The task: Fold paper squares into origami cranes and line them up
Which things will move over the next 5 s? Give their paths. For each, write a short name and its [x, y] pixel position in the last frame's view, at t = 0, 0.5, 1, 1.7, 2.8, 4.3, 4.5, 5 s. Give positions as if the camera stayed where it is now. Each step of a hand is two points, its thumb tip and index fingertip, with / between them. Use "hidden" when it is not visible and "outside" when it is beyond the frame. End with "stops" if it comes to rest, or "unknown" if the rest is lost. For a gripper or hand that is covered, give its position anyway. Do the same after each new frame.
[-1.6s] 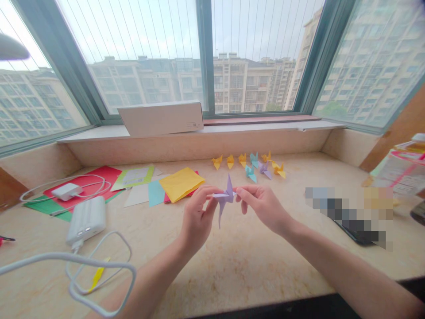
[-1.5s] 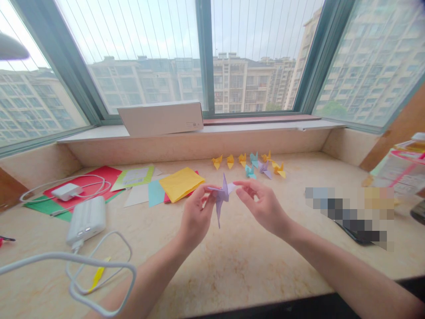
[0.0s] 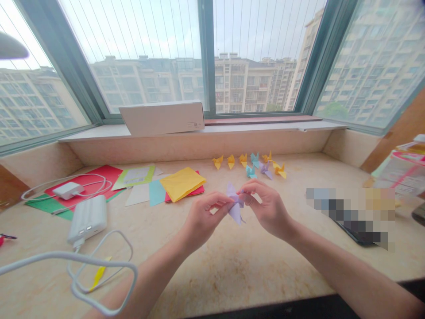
purple origami crane: [234, 204] [230, 196] [228, 196] [227, 191] [225, 194] [235, 196] [234, 200] [230, 199]
left hand: [233, 205]/[235, 206] [226, 198]/[229, 198] [224, 200]/[230, 199] [220, 196]/[223, 194] [231, 202]/[219, 194] [232, 203]/[232, 207] [225, 194]/[222, 186] [231, 197]/[225, 196]
right hand: [241, 195]/[240, 199] [245, 190]/[242, 191] [235, 198]/[238, 198] [242, 191]/[241, 188] [237, 198]/[237, 189] [237, 192]/[234, 194] [236, 193]/[233, 195] [233, 202]/[228, 200]

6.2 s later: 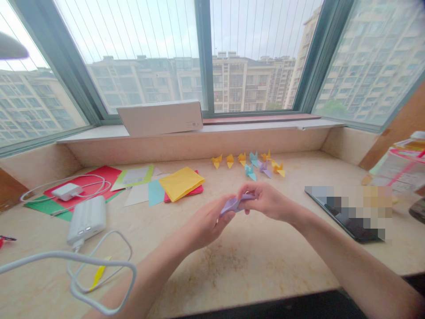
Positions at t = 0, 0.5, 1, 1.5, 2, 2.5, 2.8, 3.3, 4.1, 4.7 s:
purple origami crane: [234, 204] [229, 200] [232, 196] [231, 199] [232, 200] [231, 203] [233, 203] [225, 191] [229, 199] [231, 204]
left hand: [233, 214]/[239, 201] [224, 202]/[229, 198] [223, 206]/[231, 203] [223, 206]/[227, 203] [225, 206]/[231, 203] [226, 204]/[229, 204] [228, 206]/[233, 199] [223, 192]/[219, 191] [235, 204]/[236, 201] [234, 204]/[237, 208]
right hand: [237, 206]/[238, 203] [242, 209]/[233, 208] [240, 202]/[234, 203] [240, 200]/[238, 200] [240, 200]/[237, 201] [235, 201]/[233, 189] [234, 199]/[234, 197] [235, 200]/[232, 193] [233, 198]/[235, 191] [231, 197]/[234, 204]

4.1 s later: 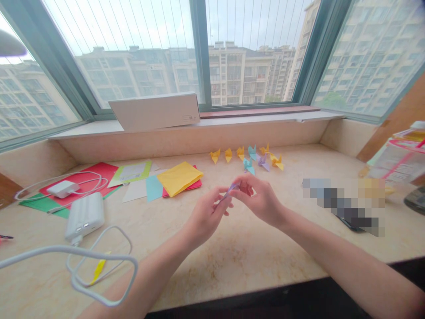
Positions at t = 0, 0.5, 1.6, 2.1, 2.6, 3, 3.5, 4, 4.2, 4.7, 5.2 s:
purple origami crane: [227, 193] [229, 198] [228, 194] [227, 187] [233, 183] [230, 191] [226, 195] [223, 192] [224, 189] [225, 191] [224, 194]
left hand: [233, 198]/[234, 195] [232, 198]/[235, 202] [228, 197]/[224, 212] [228, 191]/[230, 200] [228, 193]/[233, 204] [225, 188]/[233, 197] [227, 191]/[229, 192] [221, 187]/[221, 188] [219, 188]/[225, 185] [225, 190]/[224, 189] [218, 189]/[223, 185]
right hand: [231, 192]/[233, 185] [228, 191]/[232, 198] [238, 179]/[233, 174] [232, 184]/[231, 190] [238, 175]/[235, 180] [235, 179]/[232, 184] [232, 186]/[231, 174] [231, 198]/[223, 192] [233, 192]/[226, 190] [231, 191]/[234, 187] [234, 193]/[223, 189]

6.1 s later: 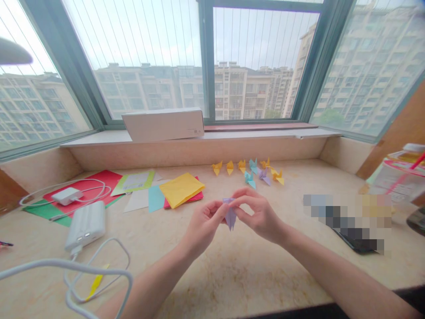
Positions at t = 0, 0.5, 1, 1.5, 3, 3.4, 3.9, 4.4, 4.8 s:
purple origami crane: [230, 213] [228, 211] [231, 207] [226, 204] [224, 211] [233, 209] [232, 213] [228, 204] [227, 202]
left hand: [230, 204]/[235, 210] [231, 204]/[226, 202] [231, 209]/[231, 197] [227, 207]/[229, 201] [224, 201]/[225, 200] [232, 211]/[232, 204] [232, 206]/[227, 196] [232, 208]/[232, 204] [228, 203]/[220, 194]
right hand: [234, 210]/[229, 209] [232, 210]/[229, 201] [231, 209]/[232, 198] [228, 213]/[232, 212] [231, 219]/[222, 213] [235, 200]/[233, 207] [233, 205]/[235, 200] [237, 203]/[230, 203] [239, 203]/[231, 195]

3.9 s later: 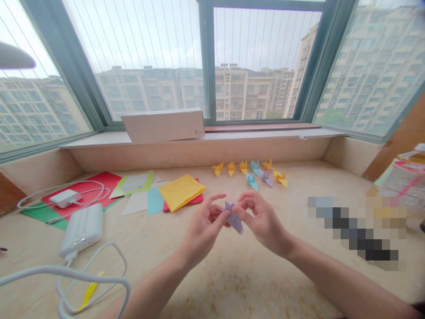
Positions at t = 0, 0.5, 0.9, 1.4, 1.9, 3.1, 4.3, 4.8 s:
purple origami crane: [233, 217] [229, 208] [228, 206] [230, 209] [230, 205] [229, 214] [227, 220] [226, 219]
left hand: [233, 210]/[229, 199] [234, 212]/[233, 208] [229, 207]/[220, 197] [232, 210]/[222, 199] [230, 208]/[220, 201] [234, 212]/[235, 210] [233, 211]/[234, 214] [232, 210]/[230, 215]
right hand: [234, 209]/[237, 204] [239, 208]/[231, 207] [241, 207]/[232, 199] [236, 212]/[229, 203] [237, 214]/[224, 210] [237, 212]/[233, 210] [235, 214]/[232, 218] [234, 214]/[235, 213]

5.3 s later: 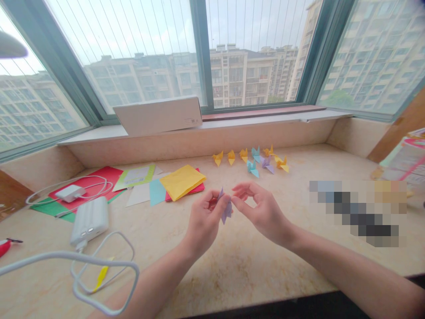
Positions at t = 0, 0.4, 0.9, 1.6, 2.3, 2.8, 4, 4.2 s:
purple origami crane: [226, 206] [226, 198] [231, 195] [231, 189] [233, 185] [231, 187] [229, 197] [237, 204]
left hand: [230, 195]/[228, 203] [225, 194]/[228, 191] [233, 198]/[230, 192] [222, 190]/[220, 192] [220, 188]/[219, 191] [222, 189]/[217, 188] [227, 194]/[226, 198] [234, 201]/[234, 204]
right hand: [233, 199]/[232, 192] [228, 200]/[231, 193] [233, 194]/[228, 193] [241, 182]/[238, 181] [245, 178]/[245, 173] [244, 178]/[246, 174] [243, 184]/[236, 190] [238, 186]/[235, 192]

